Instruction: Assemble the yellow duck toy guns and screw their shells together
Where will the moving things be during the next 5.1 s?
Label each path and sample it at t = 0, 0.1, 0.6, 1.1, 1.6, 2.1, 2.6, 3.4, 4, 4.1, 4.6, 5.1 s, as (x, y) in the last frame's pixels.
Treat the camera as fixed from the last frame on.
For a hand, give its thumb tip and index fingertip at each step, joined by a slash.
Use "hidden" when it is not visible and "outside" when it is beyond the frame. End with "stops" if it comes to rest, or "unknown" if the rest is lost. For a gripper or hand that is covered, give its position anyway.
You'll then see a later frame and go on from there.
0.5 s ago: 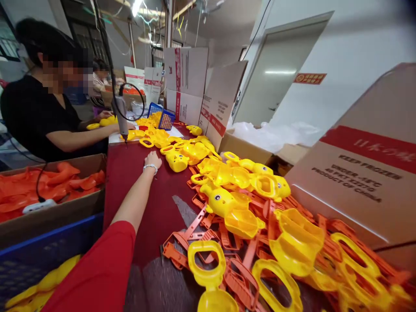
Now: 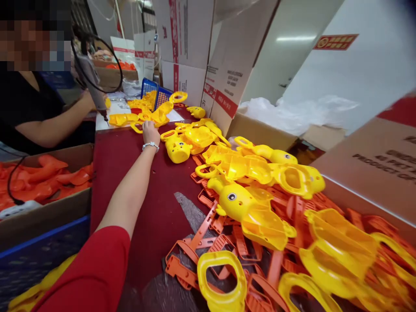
yellow duck shell half: (162, 113) (168, 92) hidden hidden hidden hidden hidden hidden hidden hidden hidden hidden
left hand: (166, 125)/(163, 118) (177, 121)/(173, 112) unknown

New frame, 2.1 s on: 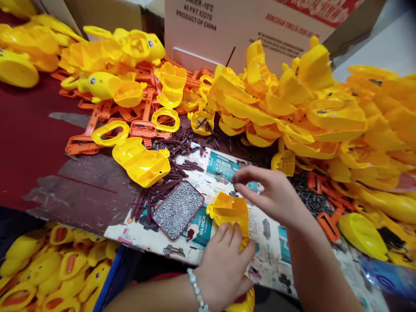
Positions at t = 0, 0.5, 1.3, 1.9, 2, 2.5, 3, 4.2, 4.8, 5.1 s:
yellow duck shell half: (232, 225) (233, 226) (230, 225) (234, 224) (234, 224) (232, 224) (250, 245) (242, 243) stops
maroon plastic pin: (233, 182) (229, 202) (226, 201) (227, 203) (227, 203) (225, 201) (236, 211) hidden hidden hidden
maroon plastic pin: hidden hidden hidden (234, 164) (250, 196) (236, 201) (247, 211) hidden (242, 204) (245, 204)
orange trigger lever: (146, 117) (146, 117) (146, 117) (146, 117) (146, 117) hidden hidden (247, 246) (247, 250) (252, 256)
left hand: (255, 281)/(251, 242) (254, 280)/(251, 239) (255, 281)/(252, 239) (254, 283)/(251, 240) (253, 283)/(251, 240) (259, 291)/(253, 242) (168, 130)/(163, 123) (230, 217)/(236, 198) (227, 215)/(236, 197) (227, 216)/(238, 199)
right hand: (233, 181)/(230, 181) (234, 198)/(228, 201) (231, 200)/(230, 202) (235, 174)/(238, 171) (260, 192)/(260, 192) (242, 201)/(240, 206) (269, 216)/(254, 197) (260, 269)/(253, 239) (261, 263)/(249, 235) (264, 261)/(251, 234)

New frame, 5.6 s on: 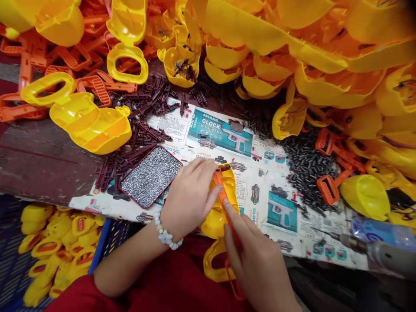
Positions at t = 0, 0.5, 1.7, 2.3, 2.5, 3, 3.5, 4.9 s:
yellow duck shell half: (216, 217) (230, 215) (225, 224) (217, 234) (221, 228) (219, 227) (222, 227) hidden
maroon plastic pin: (224, 172) (224, 174) (224, 180) (221, 194) (224, 186) (223, 186) (226, 193) hidden
orange trigger lever: (231, 224) (233, 226) (228, 240) (220, 252) (226, 246) (228, 245) (232, 257) hidden
small black spring: hidden hidden (256, 158) (226, 176) (241, 185) (230, 196) (218, 208) hidden
left hand: (217, 181)/(220, 167) (222, 179)/(220, 170) (219, 183)/(219, 179) (213, 194)/(216, 190) (214, 188)/(217, 184) (214, 188)/(215, 183) (206, 205)/(217, 188) unknown
right hand: (230, 229)/(221, 205) (253, 221)/(246, 217) (265, 164)/(262, 166) (229, 177)/(226, 177) (240, 189)/(238, 189) (227, 212)/(221, 212) (223, 209)/(218, 207) unknown

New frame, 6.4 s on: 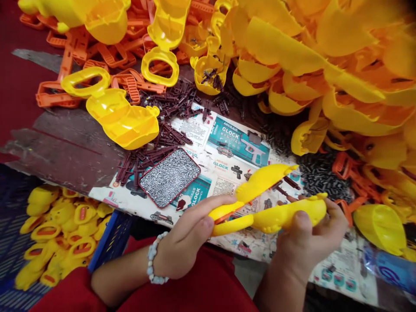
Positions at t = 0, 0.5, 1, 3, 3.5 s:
yellow duck shell half: (252, 187) (248, 186) (248, 188) (272, 175) (181, 291)
maroon plastic pin: (291, 182) (282, 179) (280, 182) hidden hidden
orange trigger lever: (231, 212) (227, 220) (227, 220) (213, 226) hidden
yellow duck shell half with eye: (272, 218) (268, 217) (270, 218) (311, 193) (134, 219)
left hand: (212, 216)/(235, 199) (211, 216)/(236, 202) (212, 217)/(238, 205) (183, 217)/(196, 199) unknown
right hand: (299, 212)/(325, 202) (288, 208)/(312, 196) (291, 210)/(313, 196) (249, 229)/(237, 210) (234, 243)/(223, 215)

